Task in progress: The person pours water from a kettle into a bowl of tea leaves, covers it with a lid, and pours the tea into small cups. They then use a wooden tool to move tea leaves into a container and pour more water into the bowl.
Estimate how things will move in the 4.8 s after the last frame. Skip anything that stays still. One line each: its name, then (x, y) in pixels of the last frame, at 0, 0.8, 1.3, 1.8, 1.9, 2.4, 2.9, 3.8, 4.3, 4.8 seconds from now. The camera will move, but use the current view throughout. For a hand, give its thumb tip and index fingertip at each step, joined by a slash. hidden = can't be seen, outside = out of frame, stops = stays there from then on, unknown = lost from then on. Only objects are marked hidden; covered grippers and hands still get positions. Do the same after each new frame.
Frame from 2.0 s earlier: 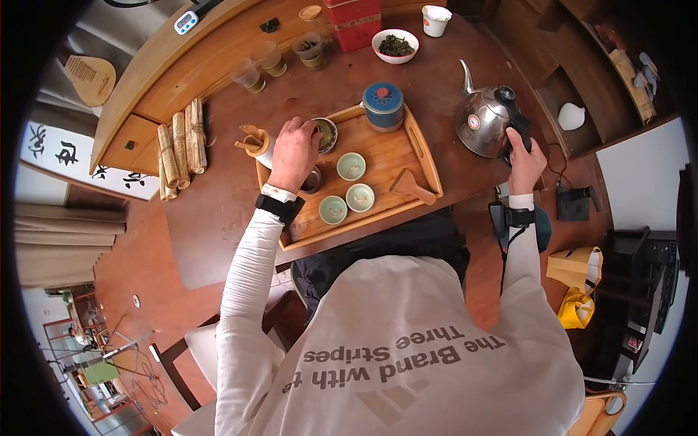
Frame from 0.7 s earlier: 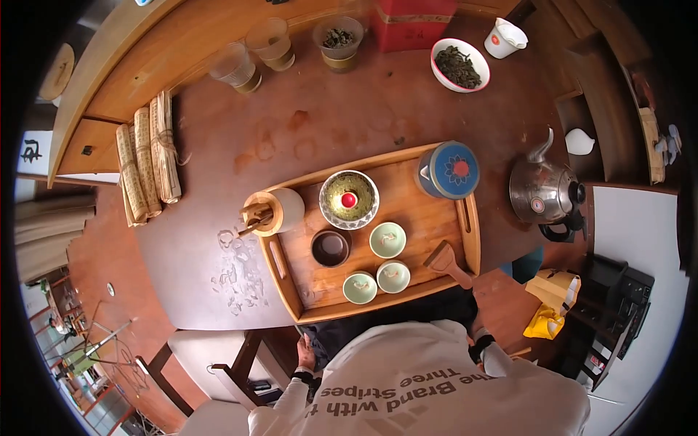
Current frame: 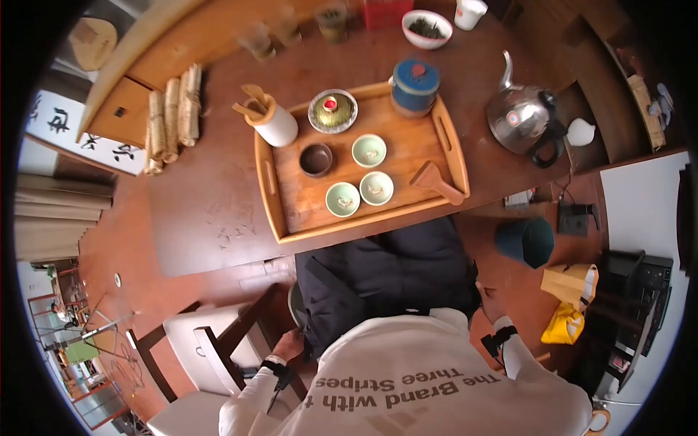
wooden tea brush: (435, 182) (435, 182) (435, 182) (435, 182) (435, 182) (435, 182) (435, 182) (436, 182) (431, 151) (452, 168)
dark brown teacup: (316, 160) (316, 160) (316, 160) (316, 160) (316, 160) (316, 160) (319, 160) (333, 162) stops
left hand: (303, 330)/(299, 330) (328, 117)/(329, 99) (327, 113)/(334, 105) (337, 113)/(336, 96) (340, 115)/(335, 93) (305, 149)/(291, 132) (325, 179)/(299, 146) (339, 218)/(302, 156) (277, 162)/(271, 146) (265, 145)/(279, 145)
right hand: (479, 289)/(477, 291) (493, 152)/(492, 169) (491, 152)/(493, 172) (488, 154)/(491, 174) (489, 155)/(492, 174) (488, 155)/(490, 173) (507, 116)/(499, 139) (455, 216)/(455, 192) (452, 161)/(448, 151) (476, 161)/(469, 152)

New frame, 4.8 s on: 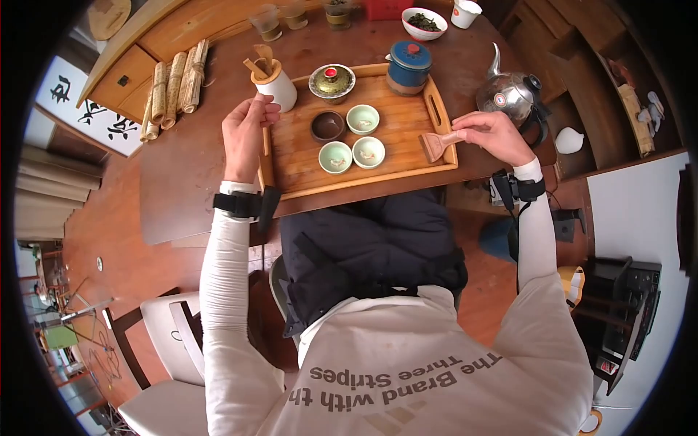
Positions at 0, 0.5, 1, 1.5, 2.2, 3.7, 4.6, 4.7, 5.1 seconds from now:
left hand: (267, 99)/(280, 104) (250, 112)/(264, 113) (254, 112)/(268, 114) (254, 113)/(268, 115) (265, 115)/(275, 119) stops
right hand: (465, 132)/(458, 125) (504, 69)/(491, 82) (499, 96)/(496, 122) (469, 110)/(465, 131) stops

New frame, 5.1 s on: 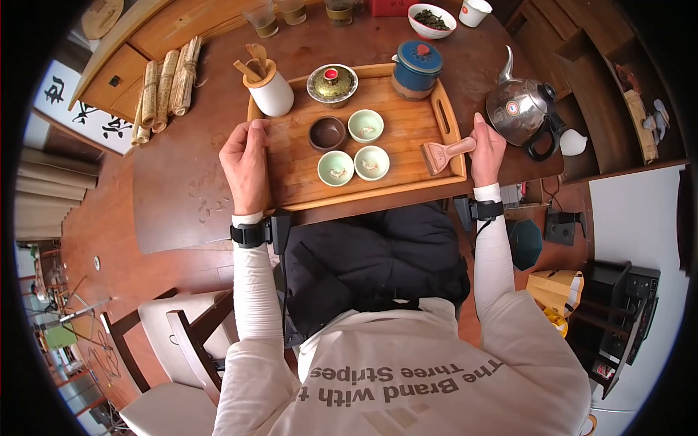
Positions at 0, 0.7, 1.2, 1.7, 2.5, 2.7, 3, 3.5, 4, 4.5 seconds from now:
left hand: (258, 123)/(270, 130) (258, 122)/(270, 128) (258, 123)/(270, 126) (257, 122)/(269, 124) (256, 123)/(268, 125) (256, 123)/(267, 124) (257, 123)/(269, 125) (305, 108)/(293, 88) (348, 98)/(327, 69) (350, 103)/(332, 73)
right hand: (479, 116)/(474, 141) (477, 117)/(474, 139) (476, 117)/(473, 137) (505, 107)/(501, 134) (492, 113)/(489, 140) (489, 113)/(487, 139) (485, 112)/(482, 139) stops

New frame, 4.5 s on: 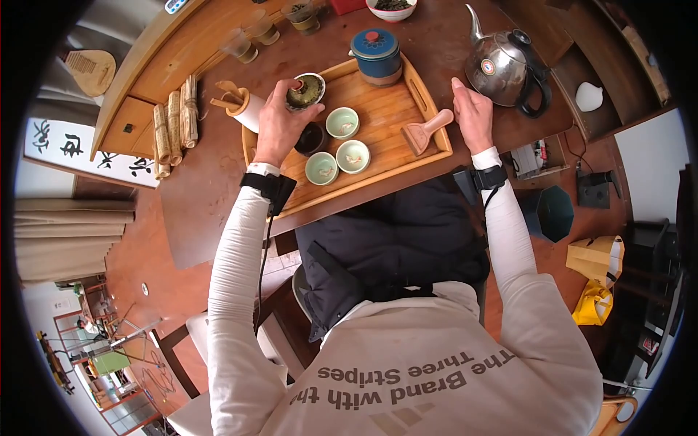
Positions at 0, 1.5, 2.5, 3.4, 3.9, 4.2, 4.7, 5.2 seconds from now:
green gaiwan lid with red knob: (302, 89) (274, 128) (282, 132) (283, 126) (286, 120) (283, 119) stops
gaiwan tea bowl: (305, 93) (274, 132) (283, 135) (282, 129) (286, 122) stops
left hand: (320, 106)/(296, 85) (286, 148)/(268, 126) (289, 157)/(283, 131) (284, 151)/(283, 123) (285, 147)/(289, 120) (284, 146)/(287, 119) stops

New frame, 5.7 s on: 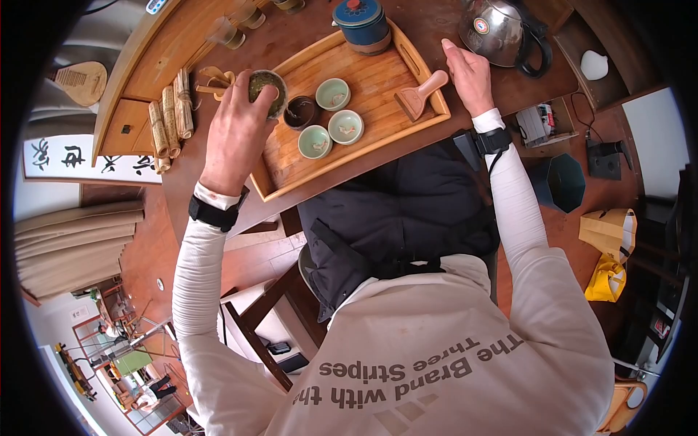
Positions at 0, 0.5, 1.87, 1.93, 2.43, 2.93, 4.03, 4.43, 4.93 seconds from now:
green gaiwan lid with red knob: (265, 93) (268, 93) (305, 68) (305, 67) (301, 60) (304, 60) (320, 99) (317, 92) (313, 84)
gaiwan tea bowl: (267, 95) (270, 95) (307, 69) (307, 68) (303, 62) (307, 62) (322, 100) (320, 93) (315, 85)
left hand: (267, 118)/(268, 91) (268, 119)/(273, 92) (301, 99)/(313, 70) (300, 98)/(312, 70) (293, 86)/(306, 63) (301, 87)/(311, 64) (313, 128)/(325, 108) (308, 122)/(325, 101) (307, 113)/(319, 94)

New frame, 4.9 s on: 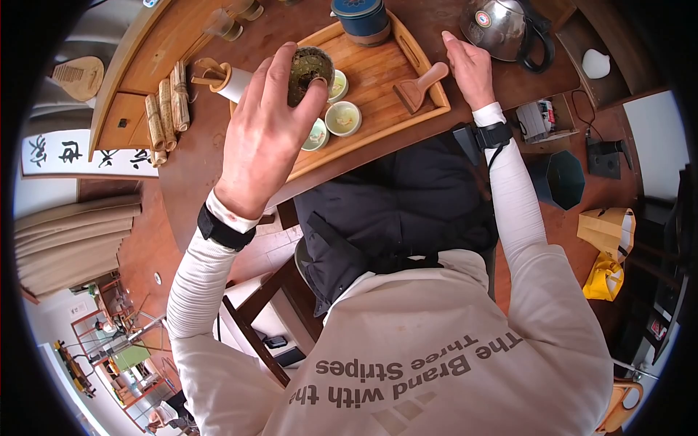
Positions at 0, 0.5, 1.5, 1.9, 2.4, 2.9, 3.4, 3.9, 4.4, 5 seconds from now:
green gaiwan lid with red knob: (309, 74) (301, 88) (269, 110) (254, 104) (262, 110) (259, 108) (259, 108) (267, 110) (263, 59) (274, 66)
gaiwan tea bowl: (311, 75) (302, 92) (273, 111) (257, 104) (264, 110) (261, 109) (261, 108) (271, 112) (268, 60) (279, 67)
left hand: (302, 104)/(315, 84) (308, 120)/(305, 92) (269, 140)/(276, 119) (247, 138)/(258, 113) (259, 141)/(268, 120) (256, 138)/(263, 125) (258, 141)/(263, 127) (268, 139)/(273, 120) (284, 63)/(257, 60) (290, 77)/(260, 58)

